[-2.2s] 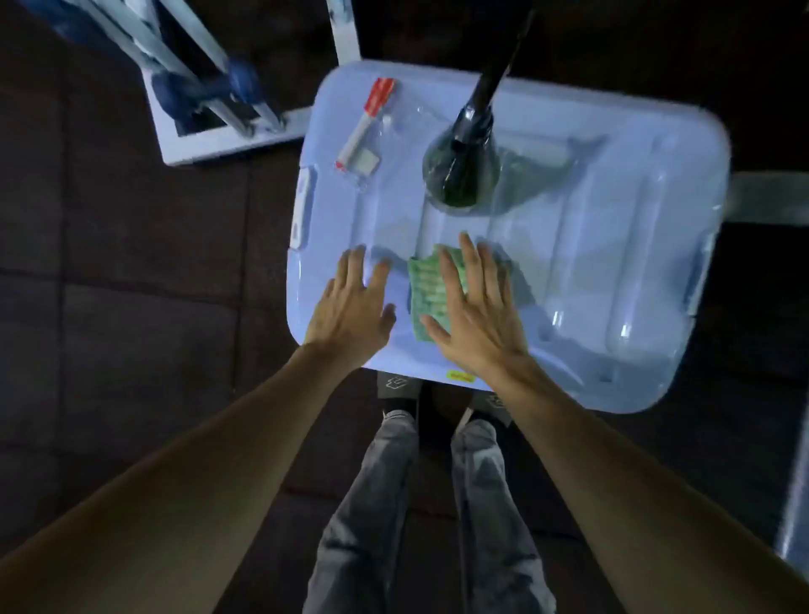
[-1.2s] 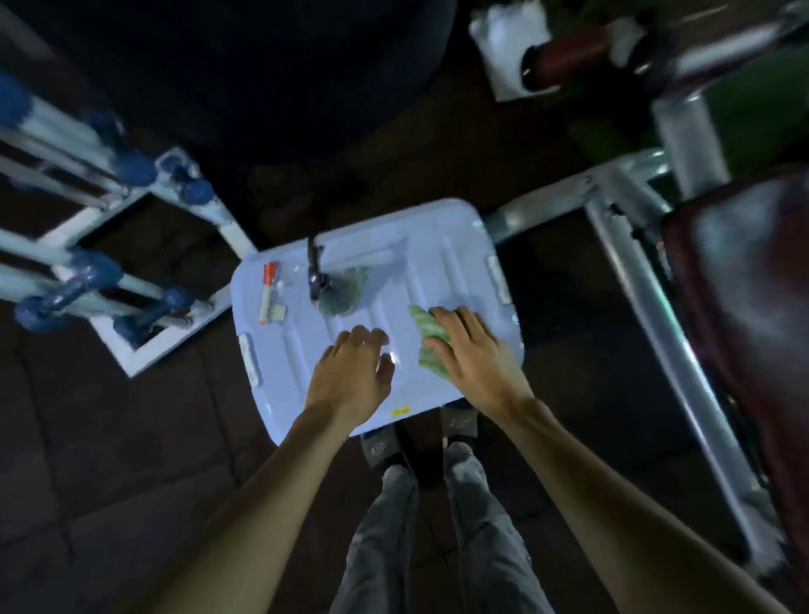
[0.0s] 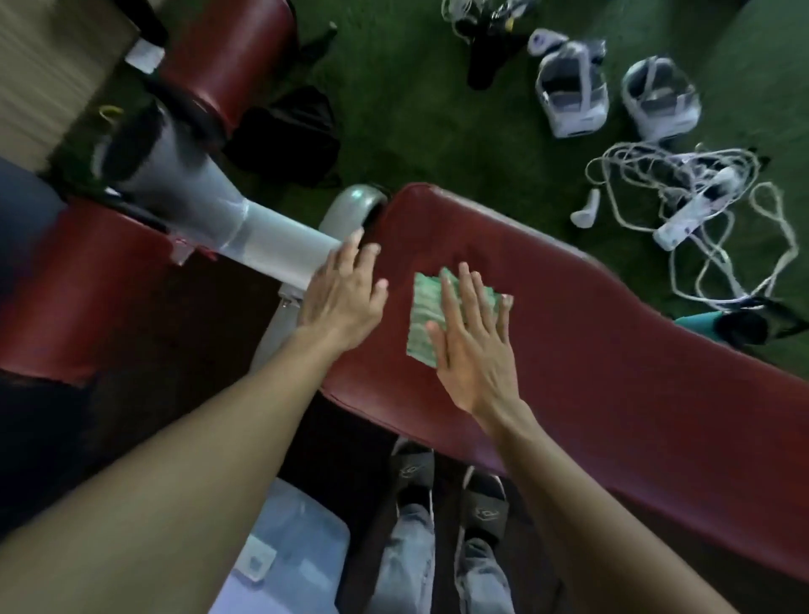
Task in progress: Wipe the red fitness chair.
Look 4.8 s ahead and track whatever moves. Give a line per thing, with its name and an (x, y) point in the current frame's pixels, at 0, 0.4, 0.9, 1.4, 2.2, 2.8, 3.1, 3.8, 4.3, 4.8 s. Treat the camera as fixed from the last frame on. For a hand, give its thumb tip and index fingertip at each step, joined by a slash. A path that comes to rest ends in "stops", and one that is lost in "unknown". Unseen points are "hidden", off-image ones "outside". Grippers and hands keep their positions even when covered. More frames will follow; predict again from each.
green striped rag: (447, 317) (434, 250) (441, 292) (457, 318) (473, 315) (558, 347) (598, 303) (667, 433) (731, 449) (756, 440)
left hand: (383, 280)/(375, 250) (382, 266)/(374, 226) (382, 267)/(374, 225) (383, 268)/(374, 225) (405, 274)/(390, 231) (486, 301)/(483, 255) (488, 302)/(484, 256) (593, 361)/(599, 315) (603, 371)/(614, 325) (606, 370)/(617, 326)
right hand: (433, 319)/(446, 279) (406, 253)/(424, 214) (418, 299)/(430, 256) (433, 323)/(444, 281) (448, 309)/(474, 272) (534, 347)/(550, 308) (580, 291)/(609, 263) (640, 424)/(661, 387) (706, 436)/(732, 406) (732, 424)/(761, 397)

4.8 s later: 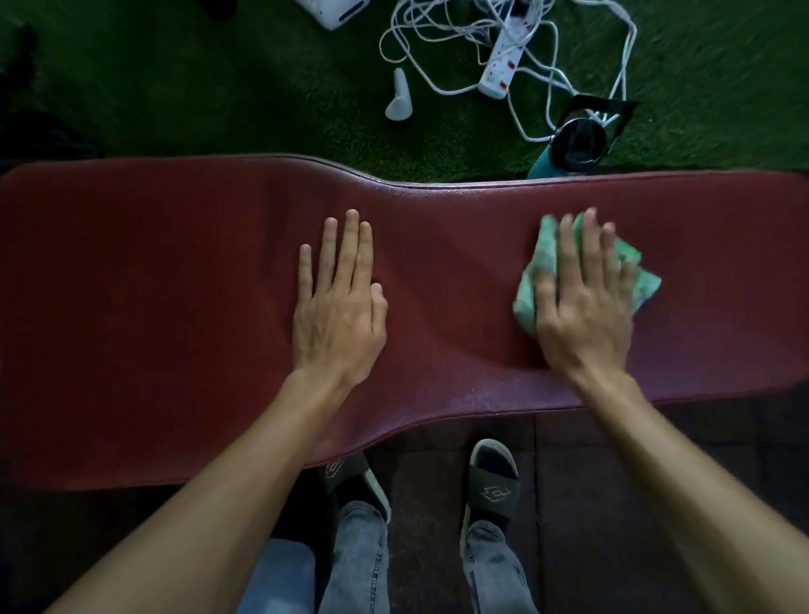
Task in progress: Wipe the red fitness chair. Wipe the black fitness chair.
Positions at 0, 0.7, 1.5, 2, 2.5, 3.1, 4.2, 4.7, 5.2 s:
green striped rag: (579, 276) (623, 308) (751, 244) (745, 242) (737, 318) (732, 318) outside hidden hidden
left hand: (371, 283)/(357, 224) (531, 257)/(516, 198) (647, 261)/(648, 200) (646, 259)/(650, 197) (648, 260)/(651, 199) (569, 294)/(562, 233) outside/(757, 336) unknown
right hand: (545, 270)/(569, 221) (594, 321)/(597, 267) (721, 235)/(754, 193) (714, 234)/(740, 186) (703, 316)/(722, 266) (706, 299)/(743, 263) outside unknown

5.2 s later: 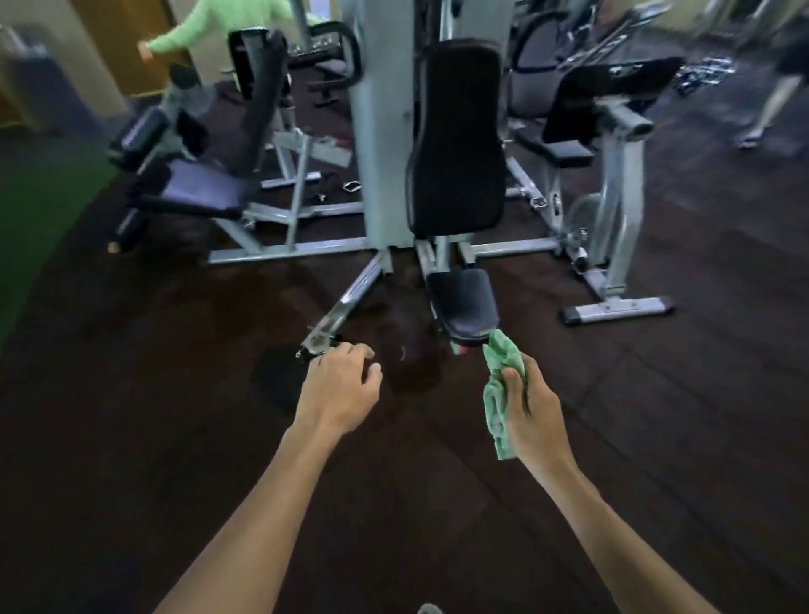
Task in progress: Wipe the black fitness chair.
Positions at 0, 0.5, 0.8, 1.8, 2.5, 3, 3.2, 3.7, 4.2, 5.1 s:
green striped rag: (502, 391) (516, 282) (501, 261) (442, 281) (466, 278) (448, 281) (451, 289) (442, 287) (445, 292) (474, 310)
left hand: (376, 362)/(371, 353) (434, 281)/(430, 282) (442, 277)/(438, 278) (450, 308)/(436, 299) (449, 307)/(435, 299) (450, 307)/(434, 300) (450, 298)/(434, 290) (453, 285)/(440, 278) (456, 290)/(442, 282) (489, 307)/(481, 298)
right hand: (508, 369)/(493, 360) (521, 268)/(514, 269) (502, 252)/(498, 249) (438, 282)/(435, 271) (458, 278)/(457, 268) (442, 279)/(440, 269) (455, 276)/(450, 269) (471, 279)/(470, 269) (470, 279)/(468, 270) (486, 280)/(483, 278)

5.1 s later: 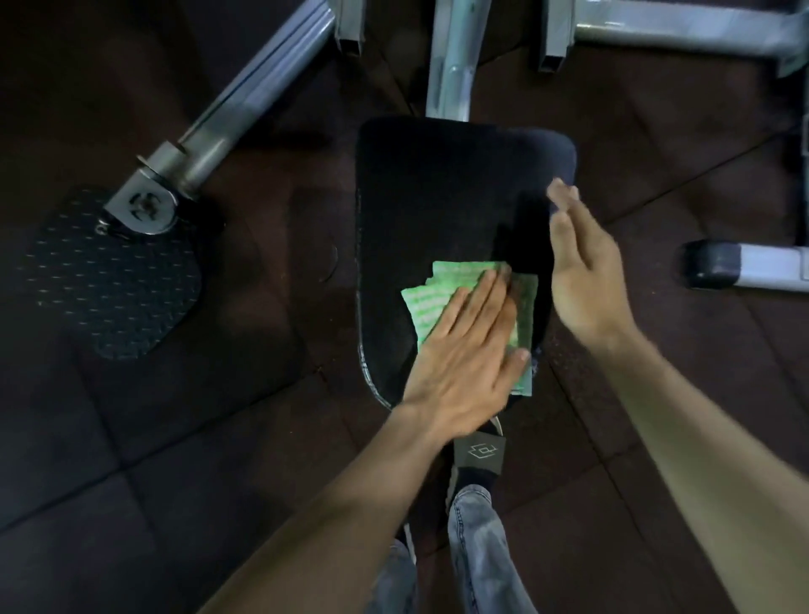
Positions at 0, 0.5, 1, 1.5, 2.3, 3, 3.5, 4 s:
green striped rag: (470, 324) (512, 217) (497, 161) (469, 276) (469, 193) (458, 230) hidden hidden
left hand: (520, 340)/(511, 281) (427, 235)/(406, 182) (422, 236)/(396, 184) (406, 239)/(398, 183) (394, 253)/(365, 209) (394, 281)/(348, 234) outside unknown
right hand: (559, 217)/(555, 191) (512, 193)/(555, 154) (479, 135)/(502, 91) (440, 268)/(452, 215) (445, 179)/(469, 129) (428, 234)/(425, 195) unknown

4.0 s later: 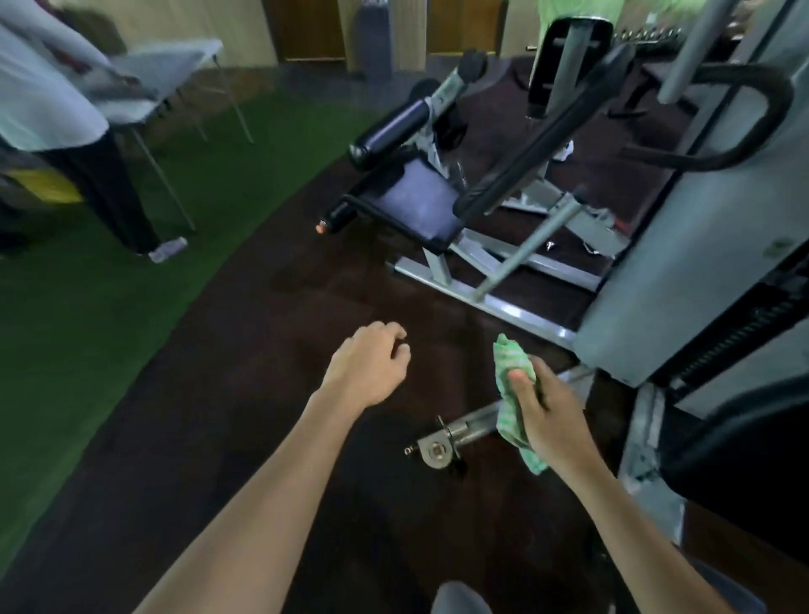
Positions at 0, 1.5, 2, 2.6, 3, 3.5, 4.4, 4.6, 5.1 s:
green striped rag: (516, 400) (412, 170) (414, 184) (428, 175) (427, 179) (415, 179) (410, 204) (387, 185) (400, 192)
left hand: (406, 345)/(405, 334) (398, 185)/(393, 176) (396, 183)/(388, 171) (397, 181)/(389, 170) (396, 181)/(388, 170) (390, 182)/(383, 170) (422, 199)/(410, 188) (397, 178)/(386, 169) (404, 184)/(402, 174)
right hand: (513, 372)/(503, 377) (411, 161)/(416, 163) (408, 183)/(411, 173) (423, 170)/(430, 163) (421, 175)/(423, 166) (408, 176)/(406, 166) (414, 173)/(412, 162) (414, 173)/(413, 163) (421, 174)/(423, 169)

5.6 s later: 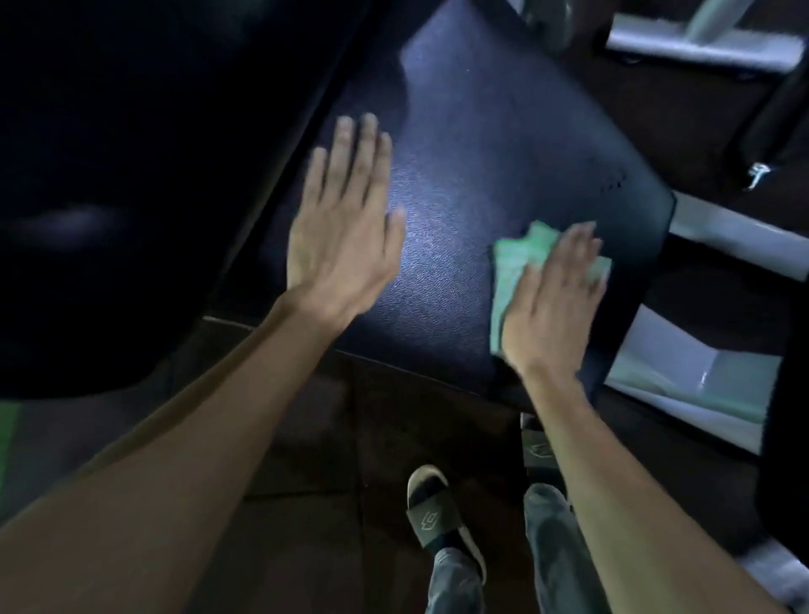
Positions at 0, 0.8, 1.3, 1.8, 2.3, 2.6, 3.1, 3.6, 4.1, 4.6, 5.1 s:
green striped rag: (544, 291) (618, 233) (585, 148) (453, 69) (485, 153) (476, 69) (394, 139) (393, 188) (450, 178) (437, 208) (469, 220)
left hand: (397, 201)/(374, 128) (484, 157)/(474, 80) (477, 165)/(465, 83) (403, 160)/(341, 97) (394, 158)/(325, 107) (374, 220)/(296, 185) (309, 253)/(262, 199) (306, 249)/(245, 207) (336, 233)/(258, 217) stops
right hand: (540, 269)/(580, 235) (636, 196)/(681, 205) (583, 110)/(629, 96) (430, 56)/outside (457, 161)/(447, 101) (444, 36)/outside (359, 123)/(365, 52) (361, 193)/(350, 123) (421, 193)/(391, 132) (408, 226)/(374, 166) (435, 242)/(409, 178)

